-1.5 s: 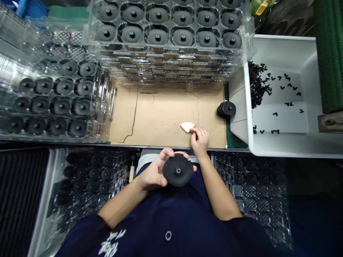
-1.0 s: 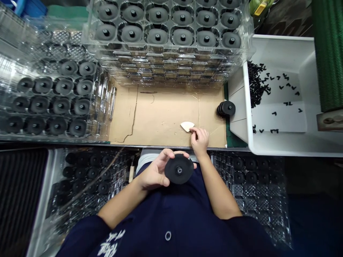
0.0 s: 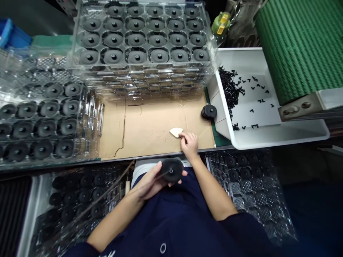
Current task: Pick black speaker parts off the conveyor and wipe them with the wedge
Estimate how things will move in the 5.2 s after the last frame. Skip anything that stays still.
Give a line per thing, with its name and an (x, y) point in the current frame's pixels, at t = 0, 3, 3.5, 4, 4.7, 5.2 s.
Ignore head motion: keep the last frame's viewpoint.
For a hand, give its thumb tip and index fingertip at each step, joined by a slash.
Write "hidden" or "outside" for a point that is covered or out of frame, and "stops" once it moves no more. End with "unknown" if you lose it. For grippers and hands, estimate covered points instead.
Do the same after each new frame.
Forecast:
black oval speaker part: hidden outside outside outside (156, 184) (136, 162)

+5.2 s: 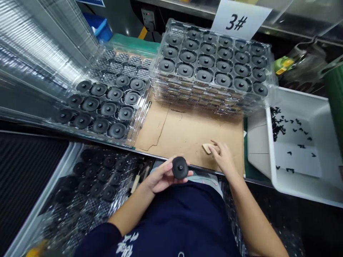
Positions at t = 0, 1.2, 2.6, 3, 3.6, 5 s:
black oval speaker part: (180, 168) (204, 169) (205, 188) (194, 181) (198, 170) (194, 177)
cream wedge sponge: (207, 148) (205, 174) (202, 166) (185, 162) (203, 156) (184, 166)
left hand: (173, 164)/(181, 157) (200, 170)/(203, 160) (210, 190)/(208, 178) (198, 175)/(200, 169) (188, 170)/(199, 157) (193, 172)/(199, 165)
right hand: (206, 148)/(205, 143) (209, 173)/(206, 166) (214, 177)/(203, 170) (207, 168)/(196, 159) (202, 160)/(202, 151) (210, 168)/(197, 164)

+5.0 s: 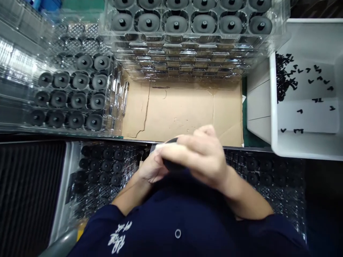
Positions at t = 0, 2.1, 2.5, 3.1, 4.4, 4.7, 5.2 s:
black oval speaker part: (173, 157) (178, 154) (173, 157) (162, 162) (153, 145) (163, 141) (167, 142)
cream wedge sponge: (163, 147) (182, 141) (167, 164) hidden (177, 135) (178, 135) (200, 141)
left hand: (166, 152)/(182, 143) (175, 156)/(182, 135) unknown
right hand: (182, 146)/(167, 143) (198, 156)/(185, 147) (183, 161)/(166, 154) (190, 149)/(185, 143) (184, 146)/(175, 137) (187, 141)/(180, 132) (193, 147)/(188, 134)

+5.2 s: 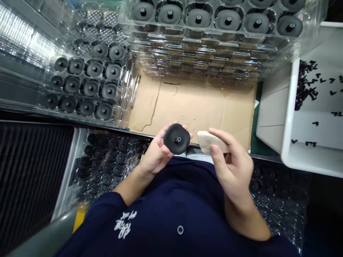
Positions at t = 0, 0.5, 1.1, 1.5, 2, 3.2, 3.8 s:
black oval speaker part: (177, 139) (161, 147) (164, 155) (162, 155) (165, 160) (180, 161) (179, 169)
cream wedge sponge: (209, 142) (211, 128) (205, 131) stops
left hand: (172, 151)/(178, 126) (139, 148)/(168, 131) (178, 169)/(141, 139) (167, 171)/(160, 131) (169, 177)/(174, 133) (180, 184)/(186, 134) (181, 189)/(192, 141)
right hand: (201, 147)/(198, 134) (211, 128)/(207, 123) (194, 159)/(189, 148) (174, 161)/(168, 151) (170, 162)/(164, 155) (189, 166)/(190, 159) (186, 174)/(188, 168)

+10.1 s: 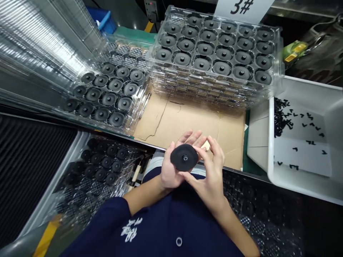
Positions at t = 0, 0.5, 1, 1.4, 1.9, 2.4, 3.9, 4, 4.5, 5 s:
black oval speaker part: (184, 158) (200, 162) (199, 161) (195, 157) (192, 156) (187, 151) (250, 160) (252, 160) (248, 157) (244, 159)
left hand: (174, 139)/(191, 131) (185, 148)/(199, 143) (185, 155)/(193, 143) (180, 154)/(189, 141) (182, 160)/(186, 140) (181, 156)/(182, 139) (195, 161)/(192, 164) (199, 163)/(195, 167) (204, 164)/(197, 170) (203, 169)/(200, 171)
right hand: (181, 169)/(193, 147) (199, 179)/(206, 147) (203, 177)/(205, 146) (200, 170)/(204, 144) (195, 167)/(199, 145) (191, 159)/(195, 142) (242, 167)/(271, 156) (244, 167)/(272, 156) (241, 165)/(267, 153) (237, 166)/(265, 154)

